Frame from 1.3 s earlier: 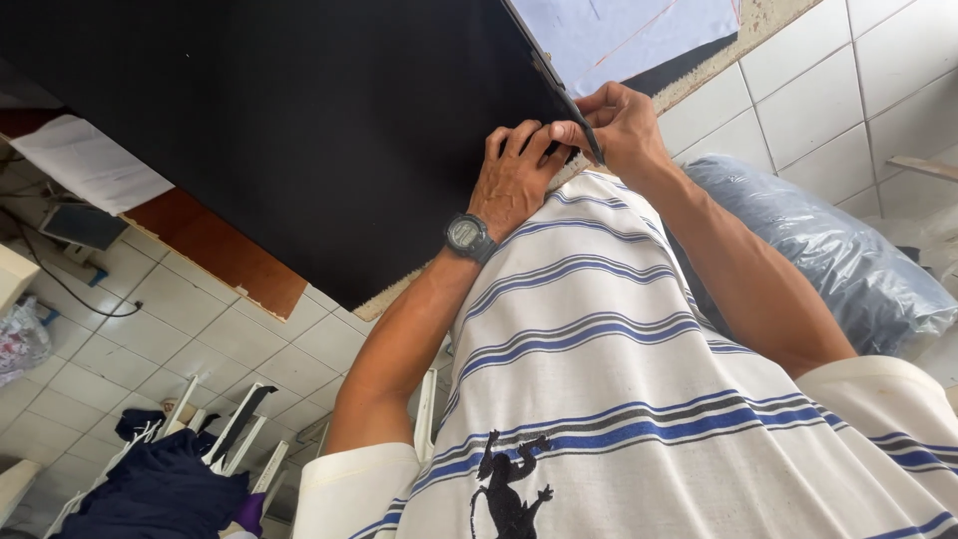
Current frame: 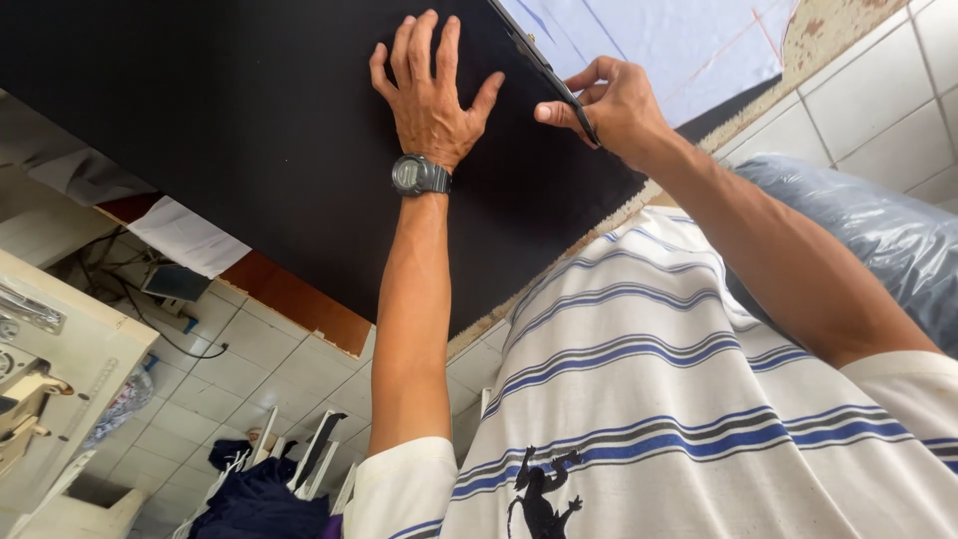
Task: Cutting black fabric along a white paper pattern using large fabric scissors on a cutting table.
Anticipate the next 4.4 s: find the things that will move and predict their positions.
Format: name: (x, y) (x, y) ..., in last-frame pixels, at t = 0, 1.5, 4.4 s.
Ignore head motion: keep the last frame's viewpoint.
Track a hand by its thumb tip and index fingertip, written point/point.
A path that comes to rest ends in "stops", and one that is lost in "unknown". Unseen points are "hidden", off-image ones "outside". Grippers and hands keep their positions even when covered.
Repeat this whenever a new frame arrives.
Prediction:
large fabric scissors: (545, 69) outside outside
right hand: (533, 107)/(569, 93) outside (490, 62)/(451, 23)

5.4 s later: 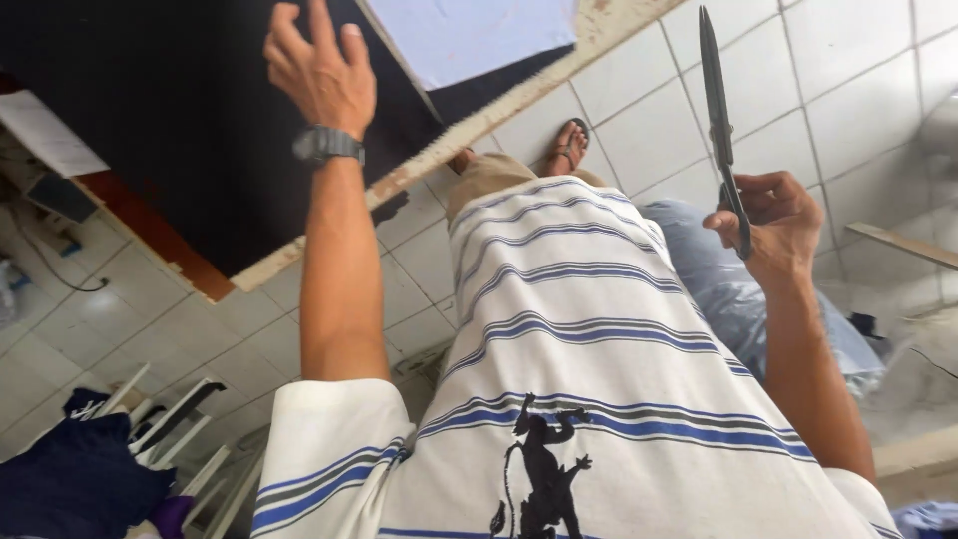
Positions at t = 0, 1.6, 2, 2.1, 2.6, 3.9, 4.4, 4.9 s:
large fabric scissors: (723, 147) outside outside outside outside outside outside outside
old iron weight with red knob: outside outside outside outside (209, 88) (201, 70) (201, 70) hidden
left hand: (354, 30)/outside (412, 125)/(351, 67) (427, 126)/(366, 68) (421, 124)/(368, 66) (425, 121)/(368, 62) outside outside unknown
right hand: (710, 216)/(737, 190) outside outside outside (253, 87)/(162, 52) outside outside outside

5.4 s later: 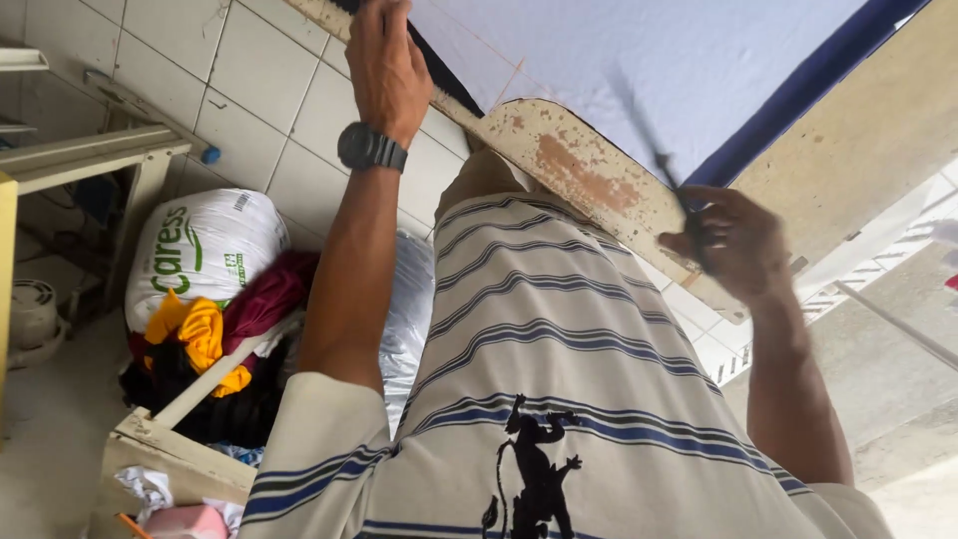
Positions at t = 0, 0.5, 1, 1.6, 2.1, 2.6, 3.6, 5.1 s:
large fabric scissors: (668, 172) (548, 181) (522, 167) (516, 158) (503, 146) (480, 124) (466, 97) (662, 213)
small black fabric scrap: hidden hidden hidden hidden (465, 81) (449, 70) (433, 57) (463, 87)
left hand: (405, 28)/outside (444, 117)/(461, 94) (445, 126)/(465, 97) (444, 129)/(464, 100) (441, 130)/(463, 100) (440, 126)/(460, 101) (417, 35)/outside (437, 62)/(439, 57)
right hand: (665, 238)/(687, 193) (563, 225)/(578, 207) (535, 207)/(550, 195) (529, 199)/(549, 191) (510, 181)/(533, 174) (484, 154)/(513, 147) (483, 146)/(509, 137) (640, 248)/(623, 249)

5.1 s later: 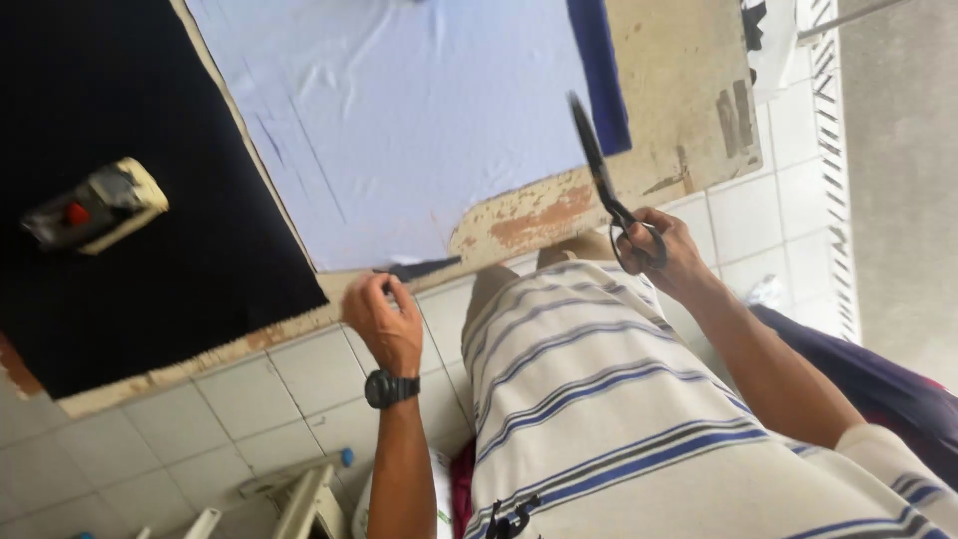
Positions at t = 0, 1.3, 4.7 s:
large fabric scissors: (606, 192) (702, 24) (710, 58)
small black fabric scrap: (419, 269) outside hidden
left hand: (391, 280)/(390, 277) (754, 489)/(672, 370) (430, 232)/(409, 208)
right hand: (625, 222)/(620, 231) (712, 73)/(703, 48) unknown

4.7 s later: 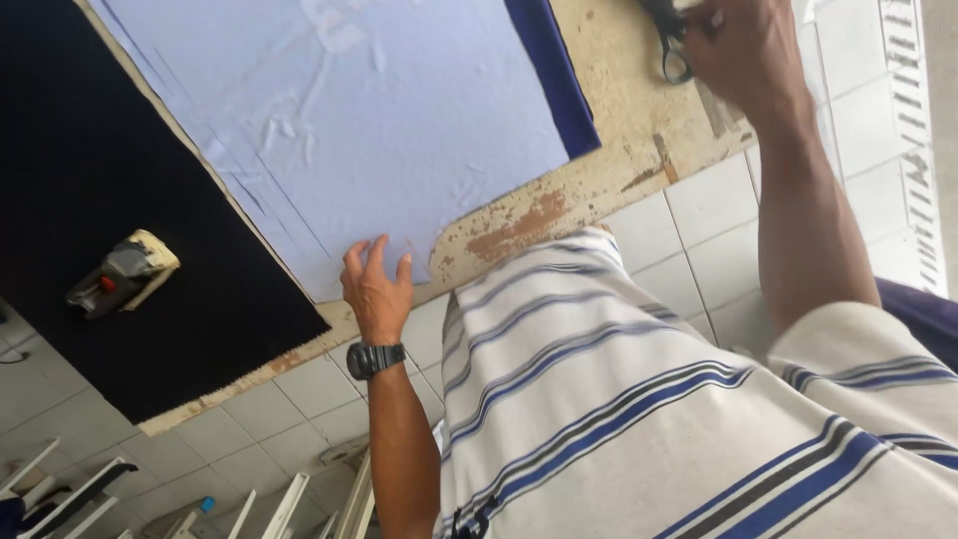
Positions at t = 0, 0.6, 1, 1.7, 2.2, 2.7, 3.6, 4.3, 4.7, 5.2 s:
pale blue-white pattern piece: (352, 120) (352, 120) (395, 221) (362, 155) (385, 198) (368, 235) (297, 85) (426, 70) stops
black fabric panel: hidden hidden hidden hidden hidden (511, 261) (421, 171) (434, 166) (429, 164) (418, 177)
small black fabric scrap: hidden (642, 136) (689, 139) stops
left hand: (407, 260)/(384, 240) (401, 266)/(380, 241) (344, 303)/(345, 298) (347, 292)/(348, 285) (339, 325)/(348, 325) (229, 366)/(242, 356) (225, 149)/(230, 145) (330, 139)/(327, 140) (299, 92)/(297, 100) (345, 268)/(306, 269)

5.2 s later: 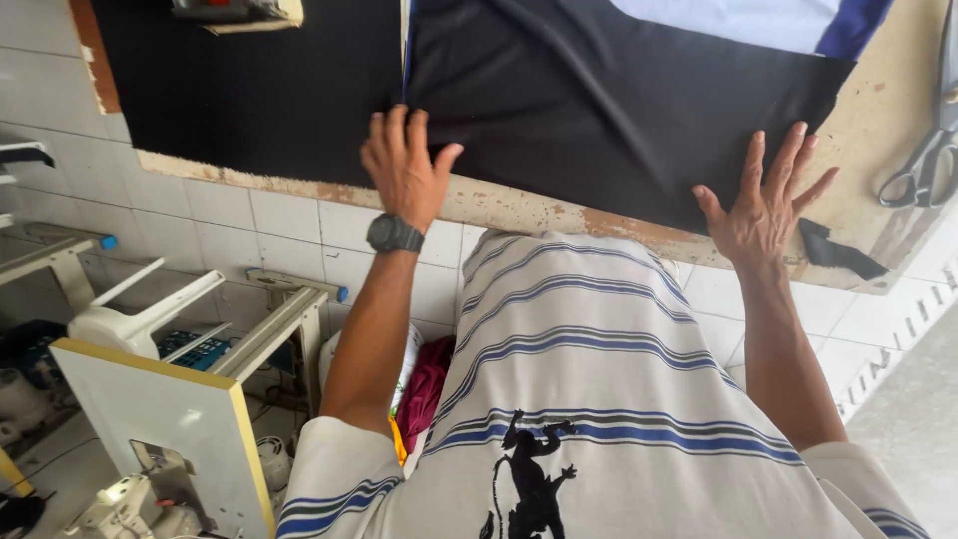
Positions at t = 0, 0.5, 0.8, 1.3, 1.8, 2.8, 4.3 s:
black fabric panel: (599, 112) (606, 113) (613, 115) (607, 122) (616, 114) (608, 149) (605, 136)
left hand: (458, 144)/(425, 119) (436, 45)/(438, 19) (480, 10)/outside (514, 161)/(495, 79) (526, 155)/(504, 93) (435, 214)/(425, 164) (426, 195)/(427, 190)
right hand: (697, 187)/(760, 133) (701, 183)/(763, 126) (700, 186)/(765, 128) (694, 190)/(764, 126) (697, 195)/(767, 129) (695, 207)/(767, 149) (755, 256)/(756, 251)

